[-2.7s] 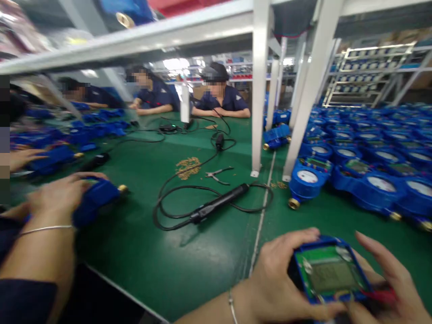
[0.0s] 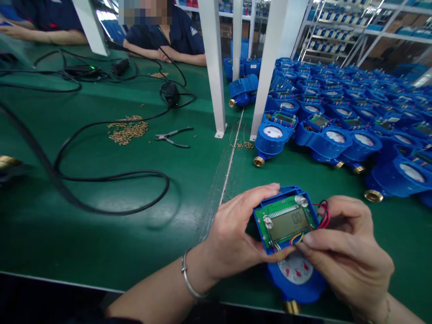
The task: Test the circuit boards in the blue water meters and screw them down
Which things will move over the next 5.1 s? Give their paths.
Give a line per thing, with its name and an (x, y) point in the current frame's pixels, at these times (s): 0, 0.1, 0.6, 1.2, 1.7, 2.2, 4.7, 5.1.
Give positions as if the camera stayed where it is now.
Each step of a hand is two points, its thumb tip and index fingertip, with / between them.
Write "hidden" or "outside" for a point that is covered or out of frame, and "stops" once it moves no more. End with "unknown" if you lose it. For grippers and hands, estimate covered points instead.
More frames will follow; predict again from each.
left hand: (298, 254)/(280, 195) (298, 254)/(280, 195) (299, 254)/(281, 195) (301, 257)/(281, 195) (297, 248)/(279, 195) (301, 268)/(282, 198) (299, 261)/(279, 207) (289, 252)/(286, 219)
right hand: (303, 237)/(306, 243) (304, 237)/(305, 243) (305, 240)/(304, 243) (307, 239)/(299, 236) (306, 243)/(298, 235) (301, 247)/(293, 244) (311, 247)/(306, 254) (312, 244)/(301, 248)

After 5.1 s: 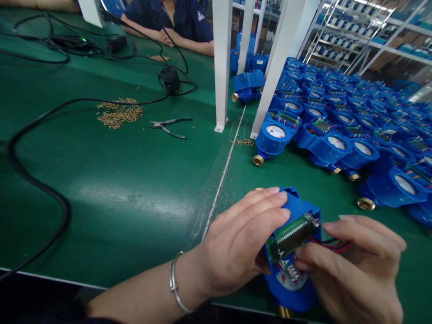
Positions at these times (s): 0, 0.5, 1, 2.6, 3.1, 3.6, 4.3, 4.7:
blue water meter display housing with green LCD circuit board and wires: (294, 234) (294, 238) (293, 241) (298, 236) (284, 225) (280, 220) (286, 224) (287, 225)
left hand: (291, 259)/(291, 223) (293, 261)/(290, 221) (295, 272)/(290, 224) (295, 262)/(287, 221) (291, 247)/(276, 193) (287, 238)/(269, 189) (295, 250)/(279, 194) (296, 252)/(279, 196)
right hand: (311, 250)/(300, 254) (305, 247)/(307, 256) (306, 258)/(314, 270) (304, 241)/(310, 267) (323, 238)/(327, 247) (312, 244)/(311, 241) (305, 239)/(314, 251) (303, 243)/(315, 256)

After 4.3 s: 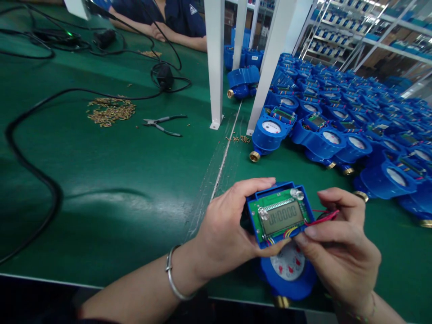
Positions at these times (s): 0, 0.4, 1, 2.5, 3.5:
right hand: (299, 231)/(308, 242) (297, 235)/(309, 247) (294, 240)/(310, 250) (295, 244)/(319, 251) (296, 236)/(303, 238)

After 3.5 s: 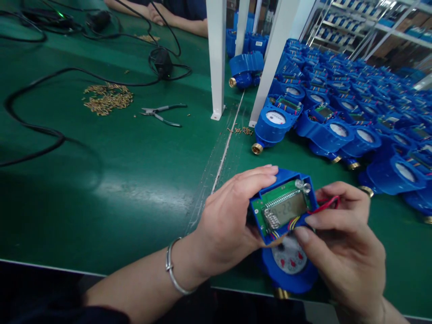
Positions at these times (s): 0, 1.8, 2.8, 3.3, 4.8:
left hand: (297, 237)/(281, 187) (297, 242)/(278, 178) (292, 234)/(276, 177) (293, 236)/(281, 184) (292, 234)/(284, 185)
right hand: (299, 230)/(307, 232) (274, 224)/(284, 189) (296, 236)/(301, 190) (314, 230)/(304, 235) (305, 223)/(297, 230)

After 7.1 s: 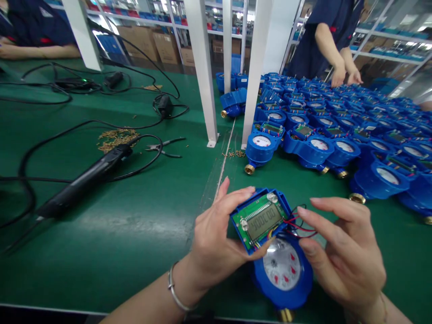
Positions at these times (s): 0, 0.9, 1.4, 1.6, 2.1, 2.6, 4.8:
blue water meter display housing with green LCD circuit board and wires: (263, 222) (273, 227) (259, 220) (256, 211) (255, 215) (254, 215) hidden
left hand: (271, 237)/(251, 196) (267, 242)/(270, 224) (265, 230)/(250, 202) (264, 222)/(243, 189) (263, 225)/(241, 189) (265, 225)/(243, 193) unknown
right hand: (307, 236)/(302, 216) (303, 238)/(306, 247) (308, 235)/(304, 228) (301, 237)/(296, 225) (304, 230)/(302, 211) (304, 234)/(297, 224) unknown

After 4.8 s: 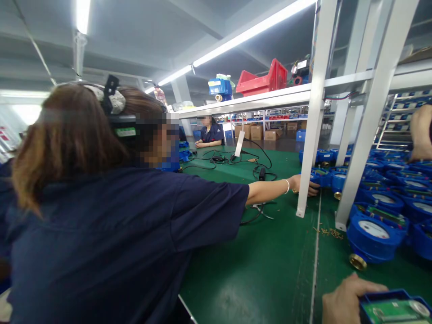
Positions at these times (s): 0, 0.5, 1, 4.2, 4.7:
blue water meter display housing with green LCD circuit board and wires: hidden (396, 318) (384, 301) hidden hidden

